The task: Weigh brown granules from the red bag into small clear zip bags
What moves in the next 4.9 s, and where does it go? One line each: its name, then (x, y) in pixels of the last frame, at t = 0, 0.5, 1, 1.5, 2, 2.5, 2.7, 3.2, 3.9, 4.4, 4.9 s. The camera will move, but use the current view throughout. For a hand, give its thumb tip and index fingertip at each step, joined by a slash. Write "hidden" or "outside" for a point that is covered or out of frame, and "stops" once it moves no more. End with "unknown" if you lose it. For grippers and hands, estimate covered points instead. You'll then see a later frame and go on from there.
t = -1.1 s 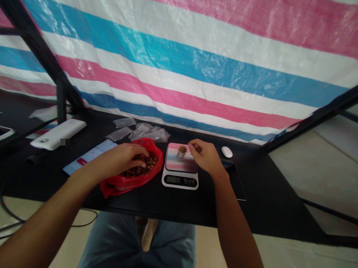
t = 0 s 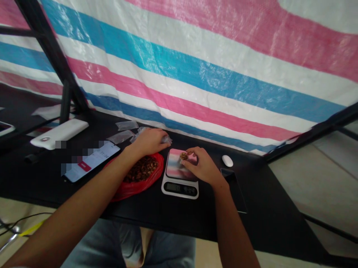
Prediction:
small clear plastic cup: (183, 159) (185, 155) (183, 154) (181, 154) (181, 153) (179, 151) (178, 149) (169, 144) hidden hidden hidden
small clear zip bag: (166, 140) (174, 154) (174, 155) (176, 156) (177, 156) (177, 153) (183, 151) (182, 159) (182, 136) (192, 149) (192, 149)
left hand: (170, 144)/(167, 139) (174, 161)/(179, 145) (178, 162)/(180, 147) (179, 162)/(181, 148) (182, 160)/(183, 149) (183, 157)/(182, 148) (180, 154)/(182, 143) (176, 147)/(176, 140) (168, 144)/(168, 134) (139, 148)/(137, 152) (142, 137)/(144, 141)
right hand: (184, 161)/(185, 154) (185, 158)/(184, 152) (183, 159)/(182, 149) (182, 158)/(177, 151) (182, 154)/(179, 144) (182, 155)/(182, 145) (184, 156)/(188, 146) (180, 164)/(179, 152) (188, 133)/(187, 134) (196, 141)/(195, 143) (133, 180)/(134, 163)

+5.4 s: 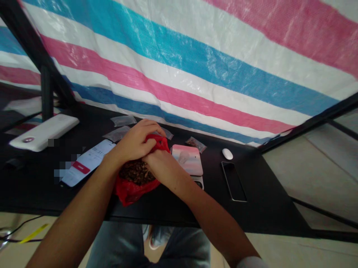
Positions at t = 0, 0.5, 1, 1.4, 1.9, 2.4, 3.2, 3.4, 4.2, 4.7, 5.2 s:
left hand: (152, 141)/(164, 138) (150, 131)/(159, 131) (156, 140)/(164, 139) (164, 158)/(168, 156) (169, 161)/(172, 144) (166, 145)/(168, 143) (167, 147)/(169, 147) (166, 147)/(169, 146) unknown
right hand: (147, 159)/(142, 161) (149, 163)/(147, 166) (185, 151)/(178, 149) (187, 154)/(184, 155) (188, 155)/(185, 156) (185, 155)/(183, 156) (184, 156)/(182, 159) (184, 154)/(180, 155) (198, 160)/(197, 162) (190, 168)/(189, 168) (189, 167)/(188, 167)

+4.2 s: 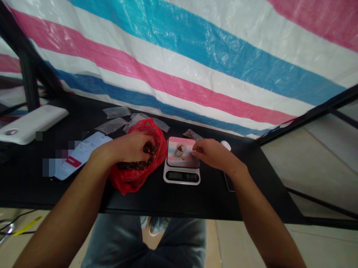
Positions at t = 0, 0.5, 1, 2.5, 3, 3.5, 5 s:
right hand: (195, 152)/(194, 154) (187, 160)/(185, 161) (186, 159)/(184, 160) (192, 138)/(189, 140) (191, 139)/(188, 141) (191, 140)/(187, 142) (189, 141)/(187, 144)

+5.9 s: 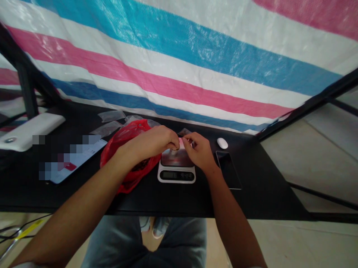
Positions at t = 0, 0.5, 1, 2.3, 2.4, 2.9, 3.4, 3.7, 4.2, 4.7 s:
left hand: (176, 145)/(177, 153) (175, 146)/(180, 151) (175, 146)/(182, 143) (151, 142)/(154, 144) (141, 148)/(144, 151) (136, 161)/(140, 158) (137, 155)/(139, 159) (146, 153)/(151, 156) (176, 143)/(179, 148) (177, 143)/(181, 144)
right hand: (184, 139)/(181, 142) (184, 140)/(181, 142) (182, 154)/(183, 155) (183, 150)/(180, 151) (182, 148)/(180, 149) (180, 145)/(176, 145) (194, 134)/(190, 135) (201, 129)/(197, 135) (196, 132)/(192, 138) (195, 133)/(190, 138)

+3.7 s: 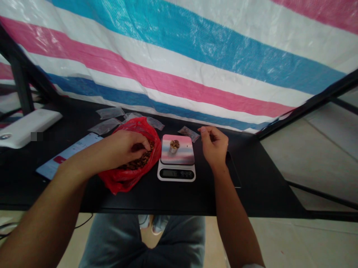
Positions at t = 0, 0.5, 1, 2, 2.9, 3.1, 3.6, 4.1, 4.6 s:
left hand: (146, 151)/(151, 154) (176, 141)/(180, 146) (178, 141)/(181, 142) (144, 157)/(148, 153) (144, 150)/(146, 154) (144, 149)/(147, 154) (174, 140)/(177, 145) (177, 141)/(179, 143) (176, 142)/(178, 146)
right hand: (202, 127)/(198, 132) (197, 130)/(192, 136) (196, 131)/(191, 136) (190, 133)/(189, 141) (190, 134)/(188, 141) stops

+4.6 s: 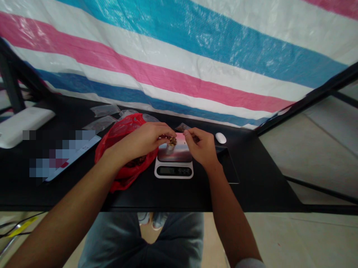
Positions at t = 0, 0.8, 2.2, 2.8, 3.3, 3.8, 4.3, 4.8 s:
left hand: (173, 138)/(174, 143) (172, 139)/(175, 142) (174, 141)/(182, 135) (164, 132)/(169, 131) (162, 134)/(168, 133) stops
right hand: (184, 131)/(183, 139) (185, 132)/(182, 138) (176, 137)/(173, 138) (177, 140)/(173, 141) (178, 141)/(174, 142) (182, 157)/(181, 158) (176, 142)/(173, 141) (175, 141)/(171, 141)

